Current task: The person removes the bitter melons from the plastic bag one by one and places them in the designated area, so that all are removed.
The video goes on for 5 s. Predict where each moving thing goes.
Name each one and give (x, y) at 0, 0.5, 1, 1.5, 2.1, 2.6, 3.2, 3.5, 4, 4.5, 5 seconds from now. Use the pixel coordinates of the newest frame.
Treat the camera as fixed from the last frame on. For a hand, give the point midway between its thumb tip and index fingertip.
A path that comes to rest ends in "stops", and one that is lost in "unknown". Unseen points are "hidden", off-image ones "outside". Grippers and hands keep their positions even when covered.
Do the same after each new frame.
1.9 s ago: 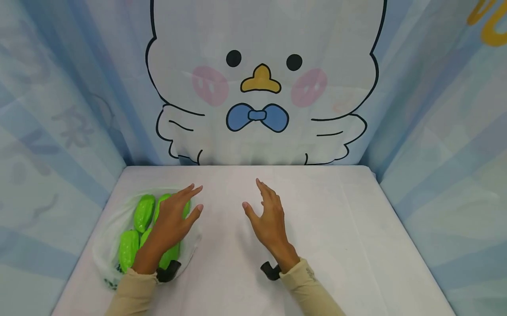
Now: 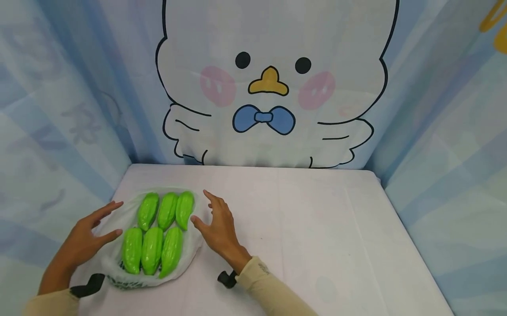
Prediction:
green bitter melon: (185, 210) (185, 210) (183, 210) (183, 210) (183, 211) (181, 211) (180, 211) (184, 209) (201, 205) (215, 205) (219, 209)
left hand: (127, 213) (123, 220) (122, 223) stops
right hand: (201, 202) (187, 204) (181, 205) (181, 206) (182, 206) (181, 209) (180, 213) (184, 213) (201, 208) (215, 206) (219, 209)

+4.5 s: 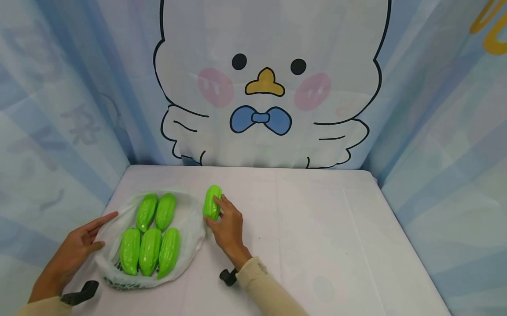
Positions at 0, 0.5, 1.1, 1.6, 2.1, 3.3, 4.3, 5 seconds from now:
green bitter melon: (169, 252) (169, 252) (169, 252) (169, 252) (169, 252) (168, 251) (171, 246) (182, 230)
right hand: (212, 205) (216, 209) (216, 210) (216, 208) (204, 212) (167, 242) (168, 240) (181, 224)

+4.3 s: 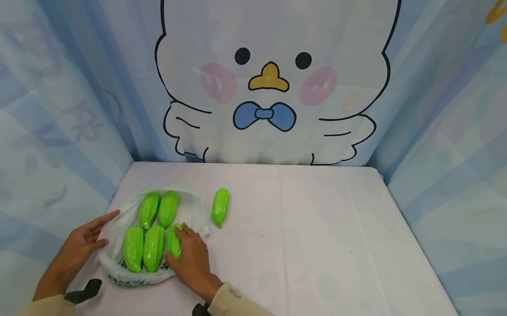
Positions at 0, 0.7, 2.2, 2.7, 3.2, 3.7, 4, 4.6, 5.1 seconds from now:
green bitter melon: (175, 244) (186, 228) (236, 201) (241, 203) stops
right hand: (172, 238) (184, 222) (235, 194) (240, 197) (241, 199) (239, 196) (225, 197) (190, 211) (170, 222)

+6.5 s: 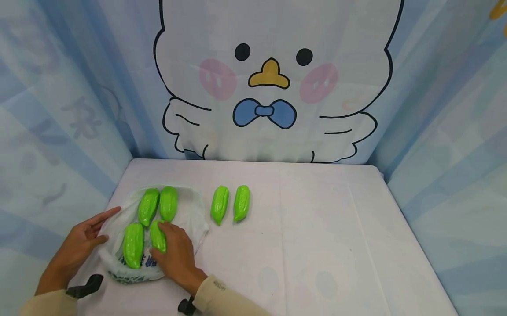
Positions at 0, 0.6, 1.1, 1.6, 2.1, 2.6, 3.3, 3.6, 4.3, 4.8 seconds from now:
green bitter melon: (158, 240) (165, 229) (183, 216) (204, 204) (222, 196) (245, 192) (263, 196) (264, 199) (264, 202) (264, 204)
right hand: (157, 234) (165, 224) (183, 212) (204, 199) (224, 191) (247, 188) (264, 192) (265, 194) (265, 197) (258, 190)

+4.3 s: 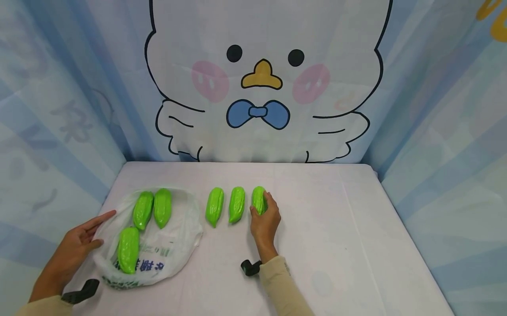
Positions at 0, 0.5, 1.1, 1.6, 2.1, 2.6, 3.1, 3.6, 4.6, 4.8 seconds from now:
right hand: (260, 198) (252, 190) (228, 190) (202, 193) (182, 199) (166, 203) (162, 203) (161, 202) (155, 209) (158, 210)

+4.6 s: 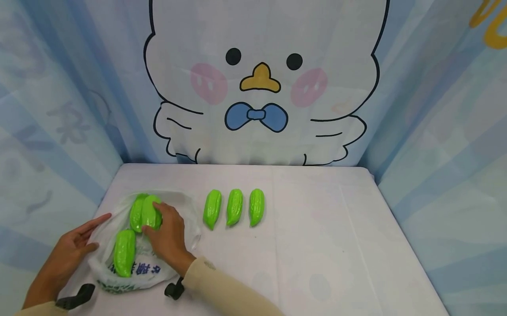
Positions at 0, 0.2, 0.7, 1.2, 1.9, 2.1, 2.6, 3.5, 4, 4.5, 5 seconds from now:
green bitter melon: (152, 214) (155, 215) (175, 215) (193, 228) (209, 250) (209, 253) stops
right hand: (152, 211) (155, 212) (175, 215) (194, 226) (209, 247) (209, 249) (208, 251) (212, 246) (190, 238) (153, 237) (130, 237)

